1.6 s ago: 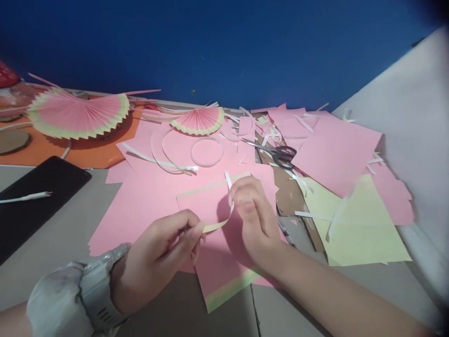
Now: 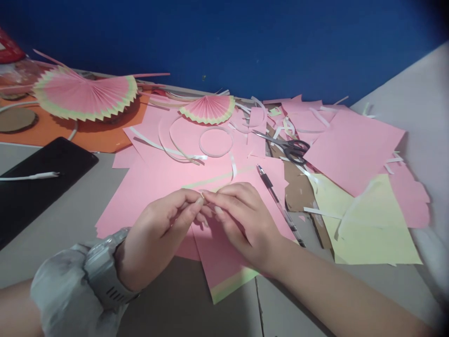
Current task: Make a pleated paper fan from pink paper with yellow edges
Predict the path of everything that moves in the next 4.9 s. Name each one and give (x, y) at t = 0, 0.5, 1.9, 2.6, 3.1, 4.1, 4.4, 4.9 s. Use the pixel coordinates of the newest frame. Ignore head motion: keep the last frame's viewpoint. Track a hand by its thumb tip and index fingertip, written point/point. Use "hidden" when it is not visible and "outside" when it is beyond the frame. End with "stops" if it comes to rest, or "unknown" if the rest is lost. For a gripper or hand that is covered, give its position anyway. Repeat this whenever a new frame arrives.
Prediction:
narrow yellow paper strip: (219, 188) (218, 190) (218, 190) (217, 192) (218, 191) (218, 191) (218, 197) (215, 199)
left hand: (204, 201)/(211, 209) (204, 202)/(210, 217) (204, 201)/(214, 212) (205, 203)/(211, 215) (205, 204)/(215, 211) (209, 203)/(215, 211) (208, 214)/(215, 221) (209, 216)/(216, 221)
right hand: (219, 209)/(201, 196) (220, 211)/(199, 201) (220, 211)/(200, 198) (220, 215)/(201, 198) (222, 210)/(203, 196) (221, 208)/(203, 199) (214, 212)/(209, 209) (215, 208)/(210, 213)

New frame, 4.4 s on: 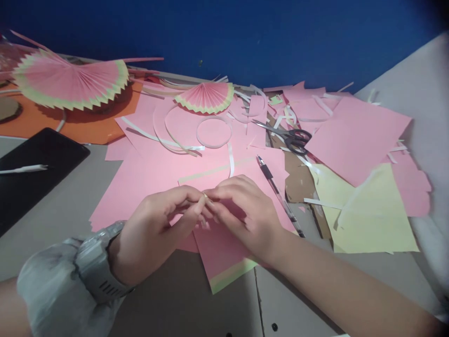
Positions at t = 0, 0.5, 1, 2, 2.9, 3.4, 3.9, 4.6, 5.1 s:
right hand: (212, 202)/(207, 199) (213, 198)/(208, 203) (211, 199)/(206, 205) (212, 199)/(207, 202) (217, 204)/(201, 199) (217, 206)/(202, 202) (217, 206)/(203, 200) (216, 204)/(205, 201) (215, 204)/(209, 209)

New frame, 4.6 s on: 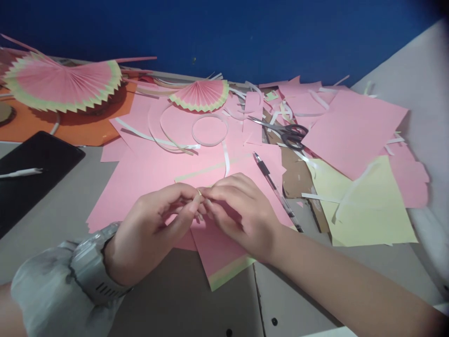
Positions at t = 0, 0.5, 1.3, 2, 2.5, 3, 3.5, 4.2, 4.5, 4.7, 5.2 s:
left hand: (201, 203)/(207, 208) (201, 208)/(205, 216) (203, 206)/(211, 209) (201, 204)/(209, 209) (201, 206)/(207, 212) (200, 209)/(204, 217) (202, 208)/(206, 216) (202, 207)/(209, 213) (202, 207)/(206, 215) stops
right hand: (211, 204)/(200, 201) (210, 203)/(205, 209) (210, 203)/(205, 207) (211, 204)/(202, 206) (211, 205)/(202, 205) (207, 206)/(207, 213) (209, 204)/(207, 211) (209, 206)/(204, 210) (210, 205)/(203, 210) (210, 204)/(203, 206) (208, 205)/(205, 210)

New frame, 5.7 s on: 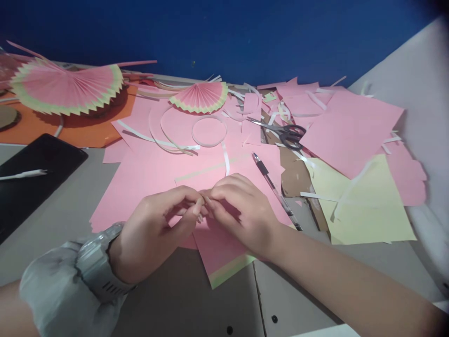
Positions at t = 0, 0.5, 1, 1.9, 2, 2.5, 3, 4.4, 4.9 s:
narrow yellow paper strip: (212, 187) (216, 187) (211, 188) (213, 189) (213, 189) (214, 187) (218, 183) (256, 148) (341, 145)
white tape backing strip: (227, 162) (227, 163) (227, 161) (226, 164) (225, 164) (226, 164) (224, 163) (200, 160) outside
right hand: (209, 201)/(207, 209) (210, 205)/(205, 202) (209, 202)/(209, 195) (209, 207)/(209, 210) (209, 206)/(209, 210) (209, 204)/(208, 207) (227, 185)/(223, 186) (311, 125)/(321, 144) (401, 130)/(388, 154)

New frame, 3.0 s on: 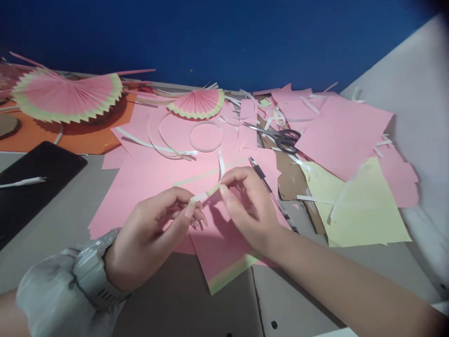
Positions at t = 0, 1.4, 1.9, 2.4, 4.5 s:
narrow yellow paper strip: (215, 188) (252, 153) (333, 150) (321, 164) (208, 239)
white tape backing strip: (221, 168) (198, 165) outside hidden hidden
right hand: (224, 190)/(220, 191) (304, 131)/(313, 149) (388, 135)/(377, 159) (378, 156)/(362, 177) (230, 237)/(224, 245)

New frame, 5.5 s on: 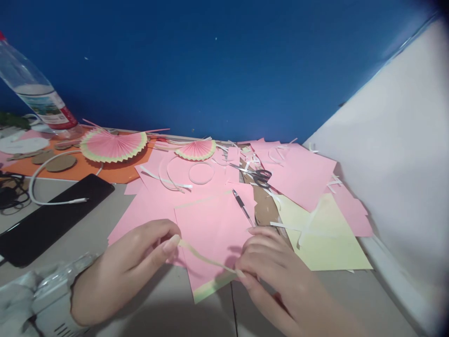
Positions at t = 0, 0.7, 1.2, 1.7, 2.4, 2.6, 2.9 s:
narrow yellow paper strip: (208, 259) (225, 301) (217, 277) (198, 249) (184, 229) stops
pink sheet with yellow edges: (210, 240) (210, 240) (210, 240) (225, 263) (219, 265) stops
right hand: (244, 272)/(240, 285) (235, 250)/(220, 238) (232, 274)/(241, 295) (234, 224)/(259, 239) (190, 229)/(205, 237) stops

